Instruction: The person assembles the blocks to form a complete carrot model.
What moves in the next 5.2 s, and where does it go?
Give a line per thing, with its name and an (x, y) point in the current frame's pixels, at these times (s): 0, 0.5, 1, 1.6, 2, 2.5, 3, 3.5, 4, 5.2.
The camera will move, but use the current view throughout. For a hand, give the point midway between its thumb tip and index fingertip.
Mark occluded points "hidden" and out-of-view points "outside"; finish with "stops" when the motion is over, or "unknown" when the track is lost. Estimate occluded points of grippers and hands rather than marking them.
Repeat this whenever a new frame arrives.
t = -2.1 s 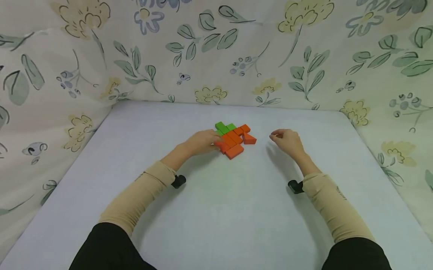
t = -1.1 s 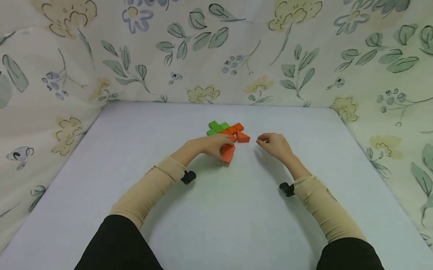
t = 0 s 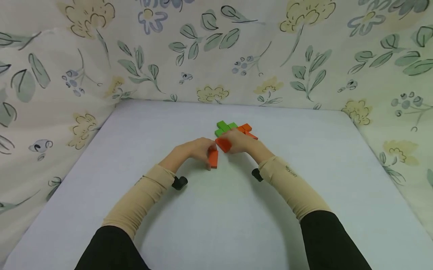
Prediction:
orange rectangular block: (213, 159) (214, 159) (214, 158) (225, 157) stops
orange rectangular block: (223, 145) (224, 147) (228, 155) (242, 161) (241, 160) (236, 158) stops
left hand: (213, 160) (213, 161) (213, 160) (226, 159) (227, 159) (225, 159) stops
right hand: (224, 145) (225, 148) (226, 155) (241, 162) (241, 161) (235, 158) (233, 158) (233, 155) (233, 140) (231, 143)

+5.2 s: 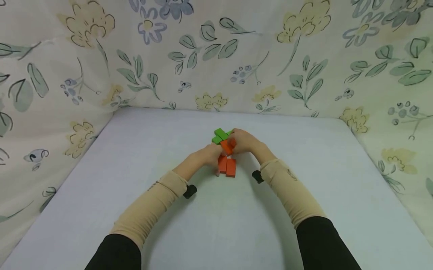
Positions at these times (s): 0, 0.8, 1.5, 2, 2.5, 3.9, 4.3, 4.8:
orange rectangular block: (227, 148) (229, 150) (239, 150) (244, 166) (239, 166) (239, 163) stops
small orange square block: (246, 135) (246, 135) (246, 135) (246, 135) (246, 135) (246, 135) (246, 136) (257, 140)
left hand: (222, 167) (220, 169) (222, 166) (222, 165) (222, 165) (222, 164) (222, 164) (223, 155)
right hand: (230, 150) (229, 150) (239, 149) (244, 168) (239, 170) (250, 138) (249, 136) (258, 139)

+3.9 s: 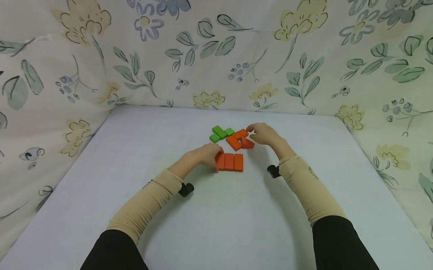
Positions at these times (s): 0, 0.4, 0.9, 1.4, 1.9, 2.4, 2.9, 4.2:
small orange square block: (244, 133) (244, 134) (255, 138) (261, 135) (238, 157) (224, 175) stops
left hand: (221, 162) (220, 162) (221, 153) stops
right hand: (248, 135) (247, 134) (256, 137) (262, 137) (238, 158) (225, 177) (224, 177) (237, 132)

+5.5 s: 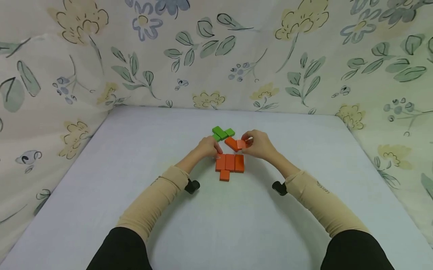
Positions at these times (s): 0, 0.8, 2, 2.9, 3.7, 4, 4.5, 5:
orange rectangular block: (231, 143) (231, 143) (231, 143) (231, 145) (231, 141) (228, 153) (227, 185) (229, 186)
small orange square block: (241, 145) (234, 178) (232, 174) stops
right hand: (242, 145) (236, 181) (237, 170) (232, 144) (233, 144) (231, 155) (230, 185) (231, 190)

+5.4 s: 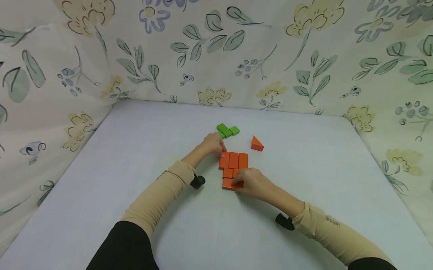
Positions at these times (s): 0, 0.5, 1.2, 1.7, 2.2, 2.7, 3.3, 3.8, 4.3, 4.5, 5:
orange triangular block: (256, 144) (256, 144) (256, 144) (256, 144) (255, 146) (251, 150) (238, 171) (234, 190) stops
right hand: (233, 189) (233, 188) (241, 166) (261, 146) (261, 147) (257, 152) (245, 172) (241, 191) (240, 194) (241, 193) (242, 190)

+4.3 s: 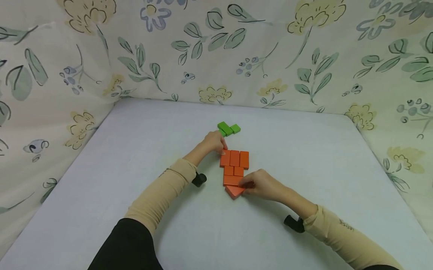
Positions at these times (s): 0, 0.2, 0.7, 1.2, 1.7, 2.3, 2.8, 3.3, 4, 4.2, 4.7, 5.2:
green rectangular block: (225, 128) (225, 128) (225, 128) (225, 128) (225, 128) (225, 128) (225, 128) (224, 128) (233, 136) (235, 142) (235, 145) (234, 146)
right hand: (241, 192) (242, 191) (243, 188) (242, 188) (243, 185) (239, 142) (231, 132) (229, 131) (239, 137) (241, 142) stops

